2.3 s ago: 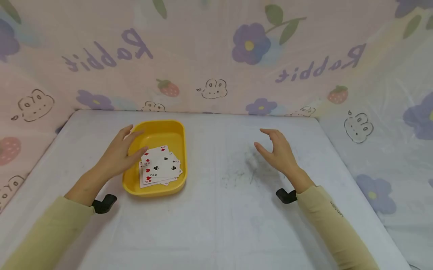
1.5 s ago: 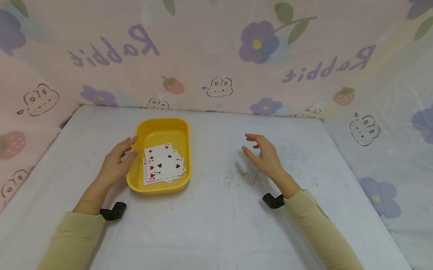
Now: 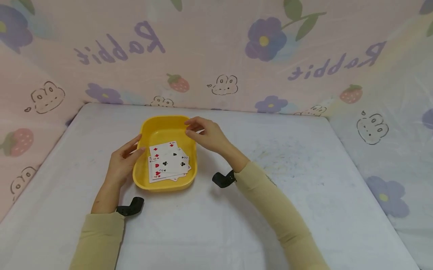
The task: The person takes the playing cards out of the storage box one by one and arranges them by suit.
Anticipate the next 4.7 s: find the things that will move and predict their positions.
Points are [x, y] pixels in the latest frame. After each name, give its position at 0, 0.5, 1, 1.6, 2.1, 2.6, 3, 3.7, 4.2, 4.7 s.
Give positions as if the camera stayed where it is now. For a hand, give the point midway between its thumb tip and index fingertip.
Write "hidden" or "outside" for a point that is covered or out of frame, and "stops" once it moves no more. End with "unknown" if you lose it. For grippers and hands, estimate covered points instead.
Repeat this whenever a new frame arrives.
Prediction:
two of clubs playing card: [170, 159] [170, 159] [168, 160] [169, 162] [169, 161] [162, 152] [168, 143] [197, 132] [212, 130] [214, 135]
right hand: [187, 128] [165, 139] [160, 151] [163, 160] [161, 157] [161, 139] [170, 129] [201, 119] [216, 119] [219, 125]

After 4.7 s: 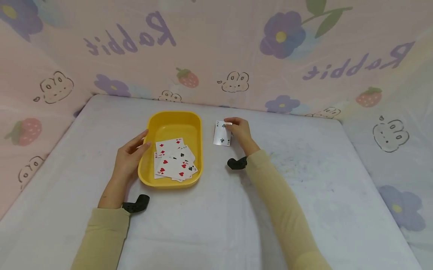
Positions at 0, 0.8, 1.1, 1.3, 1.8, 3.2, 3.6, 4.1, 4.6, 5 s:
four of hearts playing card: [173, 168] [173, 168] [173, 168] [173, 168] [173, 168] [166, 171] [168, 168] [170, 169] [171, 169] [171, 155]
right hand: [228, 123] [226, 127] [224, 122] [219, 119] [196, 115] [159, 163] [165, 166] [167, 165] [167, 159] [167, 142]

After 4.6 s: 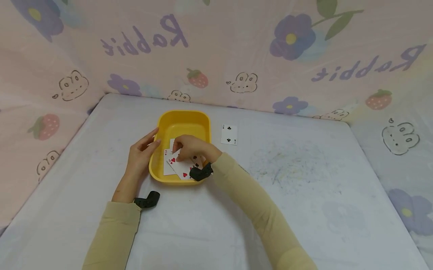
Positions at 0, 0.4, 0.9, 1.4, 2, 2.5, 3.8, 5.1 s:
four of hearts playing card: [183, 165] [182, 152] [199, 134] [219, 129] [237, 132] [248, 133] [249, 137] [249, 137]
right hand: [177, 157] [177, 140] [197, 121] [219, 116] [240, 121] [250, 125] [236, 121] [174, 132]

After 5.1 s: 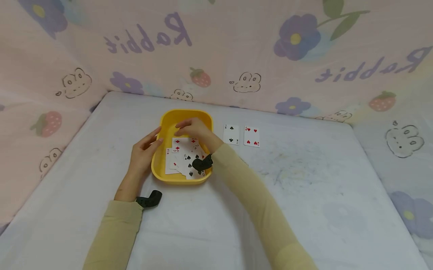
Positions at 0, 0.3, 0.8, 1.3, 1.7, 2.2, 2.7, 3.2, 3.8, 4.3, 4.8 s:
four of diamonds playing card: [185, 145] [185, 145] [185, 147] [183, 137] [185, 132] [206, 122] [227, 123] [249, 130] [269, 134] [274, 139] [274, 140]
right hand: [176, 131] [174, 139] [178, 146] [181, 128] [188, 119] [211, 110] [233, 113] [255, 120] [274, 126] [279, 132] [274, 127]

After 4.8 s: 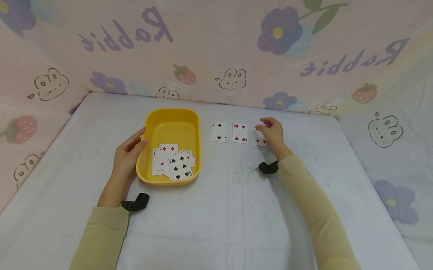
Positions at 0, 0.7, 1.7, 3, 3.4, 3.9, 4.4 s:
five of diamonds playing card: [169, 151] [169, 151] [169, 151] [171, 153] [168, 152] [172, 134] [200, 126]
right hand: [261, 123] [224, 117] [165, 131] [165, 152] [160, 144] [168, 119] [197, 110]

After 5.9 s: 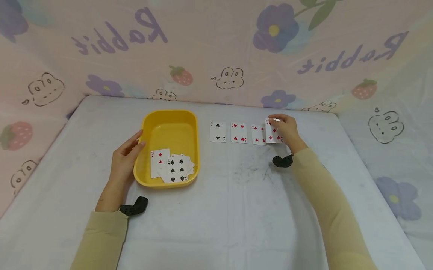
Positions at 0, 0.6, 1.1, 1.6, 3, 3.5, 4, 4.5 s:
right hand: [272, 118] [278, 125] [278, 126] [274, 115] [188, 116] [166, 125] [153, 146] [156, 156]

